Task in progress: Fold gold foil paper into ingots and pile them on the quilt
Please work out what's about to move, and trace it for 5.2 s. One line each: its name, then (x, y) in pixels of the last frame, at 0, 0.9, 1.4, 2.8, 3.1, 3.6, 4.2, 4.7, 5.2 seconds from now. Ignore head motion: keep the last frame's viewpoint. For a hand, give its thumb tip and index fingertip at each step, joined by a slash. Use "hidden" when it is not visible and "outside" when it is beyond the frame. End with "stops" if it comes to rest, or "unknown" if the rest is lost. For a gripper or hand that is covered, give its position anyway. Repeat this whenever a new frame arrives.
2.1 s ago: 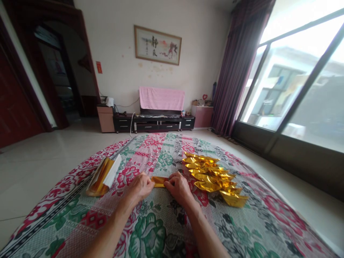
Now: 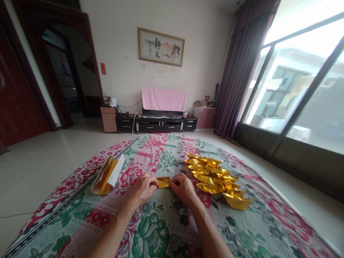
left hand: (154, 185)/(157, 186) (154, 186)/(158, 186) (155, 185)/(159, 185) (154, 185)/(158, 187) (154, 186)/(157, 187) (156, 184)/(157, 187) (154, 186)/(156, 184) (148, 187)/(156, 176) (152, 181)/(155, 177)
right hand: (172, 182)/(171, 186) (173, 184)/(171, 185) (172, 182)/(171, 186) (165, 186)/(167, 185) (170, 183)/(166, 184) (166, 184)/(168, 185) (167, 184)/(167, 185) (170, 183)/(170, 178) (169, 184)/(169, 178)

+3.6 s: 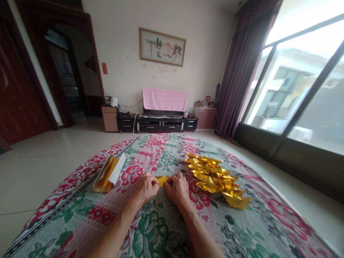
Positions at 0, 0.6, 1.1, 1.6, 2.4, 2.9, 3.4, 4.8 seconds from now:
left hand: (156, 183)/(157, 185) (154, 185)/(156, 183) (149, 185)/(156, 175) (152, 179)/(155, 176) (155, 177)/(156, 176) (151, 180)/(156, 179) (152, 182)/(160, 180) (158, 180)/(160, 169)
right hand: (167, 183)/(168, 184) (167, 183)/(167, 184) (170, 182)/(170, 177) (169, 183)/(169, 177) (168, 183)/(168, 173) (168, 177)/(169, 168) (170, 182)/(166, 174) (165, 185)/(163, 171)

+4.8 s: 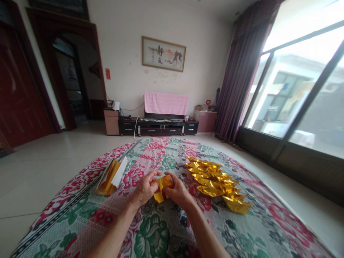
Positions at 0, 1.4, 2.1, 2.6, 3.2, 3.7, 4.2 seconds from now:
right hand: (166, 189)/(164, 174) (165, 182)/(165, 177) (164, 183)/(165, 175) (171, 180)/(166, 171) (166, 181)/(164, 174) stops

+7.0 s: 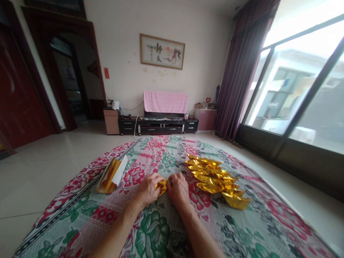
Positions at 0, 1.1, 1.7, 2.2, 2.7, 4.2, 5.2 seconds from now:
left hand: (160, 187)/(165, 182) (158, 190)/(161, 192) (157, 190)/(159, 191) (154, 192)/(158, 194) (154, 186)/(155, 193) (153, 191)/(156, 193) (152, 191)/(155, 193)
right hand: (170, 181)/(169, 180) (166, 192)/(161, 192) (162, 193)/(159, 194) (163, 189)/(161, 193) stops

